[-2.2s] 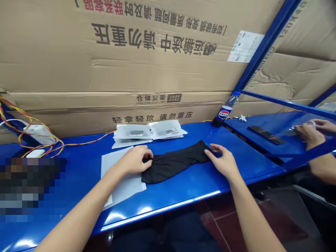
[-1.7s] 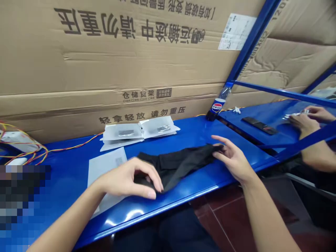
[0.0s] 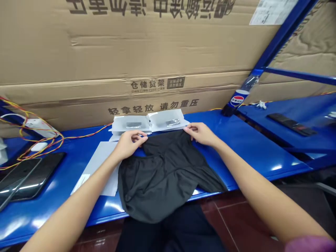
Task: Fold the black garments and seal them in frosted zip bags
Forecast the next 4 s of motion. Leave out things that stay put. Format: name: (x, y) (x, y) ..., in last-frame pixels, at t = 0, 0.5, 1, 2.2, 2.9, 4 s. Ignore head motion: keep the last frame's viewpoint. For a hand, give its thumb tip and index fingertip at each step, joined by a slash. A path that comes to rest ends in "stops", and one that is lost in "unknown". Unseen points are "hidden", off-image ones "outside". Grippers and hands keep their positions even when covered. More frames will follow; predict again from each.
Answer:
black shorts: (165, 172) (165, 175) (169, 181) (175, 167) (174, 163) (162, 175)
left hand: (151, 139)/(147, 140) (152, 144)/(148, 141) (152, 189)/(158, 183) (130, 184)/(136, 178) (134, 189)/(136, 190) (116, 168)/(113, 163)
right hand: (181, 130)/(185, 134) (181, 135)/(184, 133) (210, 166)/(203, 162) (203, 149)/(203, 147) (196, 155)/(203, 156) (146, 206)/(153, 167)

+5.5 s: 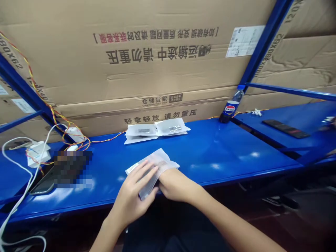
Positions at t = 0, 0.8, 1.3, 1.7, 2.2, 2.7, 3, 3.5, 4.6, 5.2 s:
frosted zip bag: (152, 169) (149, 174) (151, 172) (201, 119) (202, 125) stops
frosted zip bag: (171, 127) (171, 127) (171, 127) (171, 127) (170, 126) (166, 161) (165, 163) (150, 155) (152, 161) (137, 165)
black shorts: hidden hidden hidden hidden hidden hidden hidden hidden (156, 164) (170, 156)
left hand: (153, 187)/(160, 170) (137, 202)/(140, 202) (144, 188)/(146, 185) (139, 182)/(143, 175) (139, 182)/(143, 174) (143, 142)/(144, 144) (160, 137)/(156, 149) (148, 134)/(142, 142) (153, 138)/(151, 146) (141, 141)/(139, 142)
right hand: (157, 182)/(145, 174) (164, 182)/(158, 181) (171, 164)/(157, 162) (211, 123)/(202, 119) (180, 125)/(183, 129) (163, 138)/(168, 140) (158, 139)/(164, 145) (160, 149)/(166, 151) (153, 158)/(157, 155) (175, 153)/(180, 147)

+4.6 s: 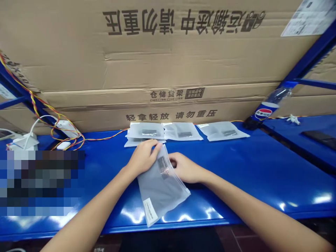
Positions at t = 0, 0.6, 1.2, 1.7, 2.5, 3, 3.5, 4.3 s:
frosted zip bag: (160, 185) (137, 182) (136, 178) stops
black shorts: (164, 183) (182, 172) (196, 167) (191, 173) (204, 168) (209, 187) (195, 203) (184, 188)
left hand: (160, 143)/(157, 153) (145, 145)/(141, 146) (172, 157)/(169, 156) (179, 179)/(182, 166) (179, 167)/(173, 167) (197, 174)/(196, 167) (172, 165)/(172, 165) (169, 150)/(164, 151)
right hand: (160, 175)/(166, 170) (191, 171)/(197, 161) (222, 164)/(220, 164) (208, 181)/(198, 168) (255, 162)/(259, 159) (260, 177)/(252, 164) (232, 179)/(226, 174) (203, 146)/(207, 146)

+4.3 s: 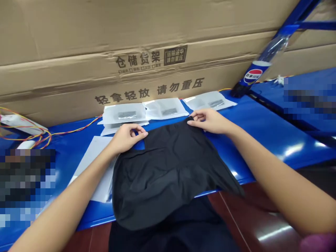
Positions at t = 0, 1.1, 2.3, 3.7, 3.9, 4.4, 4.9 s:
black shorts: (168, 170) (171, 170) (171, 163) (169, 173) (174, 170) (170, 170) (149, 187)
left hand: (150, 134)/(145, 136) (150, 135)/(146, 133) (126, 162)/(124, 158) (149, 192)/(154, 187) (150, 194)/(155, 188) (148, 198)/(157, 191) (114, 176)/(115, 167)
right hand: (186, 124)/(191, 123) (190, 121)/(188, 120) (212, 142)/(207, 137) (175, 169)/(173, 160) (200, 158)/(202, 151) (191, 161)/(191, 161) (143, 203)/(137, 179)

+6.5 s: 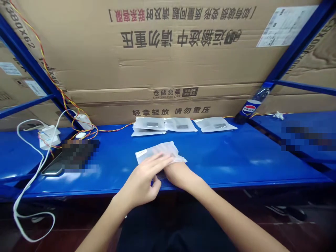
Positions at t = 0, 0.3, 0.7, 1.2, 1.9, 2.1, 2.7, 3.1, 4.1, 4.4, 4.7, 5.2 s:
frosted zip bag: (159, 157) (164, 167) (165, 167) (162, 168) (201, 119) (209, 119) stops
frosted zip bag: (180, 125) (180, 125) (180, 125) (180, 125) (180, 125) (180, 125) (177, 120) (178, 112) (162, 165) (161, 162) (150, 147) (152, 147)
left hand: (153, 178)/(174, 160) (147, 193)/(153, 187) (148, 191)/(156, 191) (137, 189)/(144, 189) (147, 174)/(149, 168) (147, 174)/(149, 167) (146, 173)/(149, 165) (146, 165)/(147, 161) (163, 136)/(159, 143) (163, 134)/(158, 142) (151, 125)/(148, 132) (153, 126)/(150, 134)

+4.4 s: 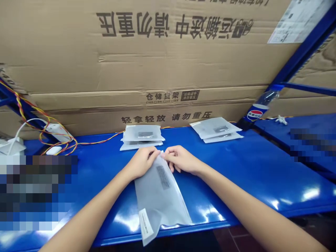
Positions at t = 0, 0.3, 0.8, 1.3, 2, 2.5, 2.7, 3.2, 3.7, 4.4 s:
frosted zip bag: (159, 196) (143, 175) (146, 176) (160, 191) (114, 203) (108, 243) stops
black shorts: hidden hidden hidden (162, 193) (182, 177) (200, 167) (200, 175) (189, 173) (189, 172) (188, 201)
left hand: (159, 150)/(154, 160) (144, 138)/(140, 148) (146, 140)/(143, 149) (158, 148)/(154, 158) (123, 150)/(123, 153) (186, 186)/(189, 175) (184, 188)/(190, 177) (151, 189)/(157, 172) (157, 191)/(160, 184) (169, 182)/(171, 182)
right hand: (158, 155)/(167, 163) (158, 186)/(169, 188) (156, 164)/(161, 165) (151, 175)/(158, 171) (183, 174)/(189, 158) (212, 160)/(211, 160) (221, 164)/(222, 160) (224, 165)/(223, 160) (241, 167)/(237, 165) (223, 179)/(214, 178)

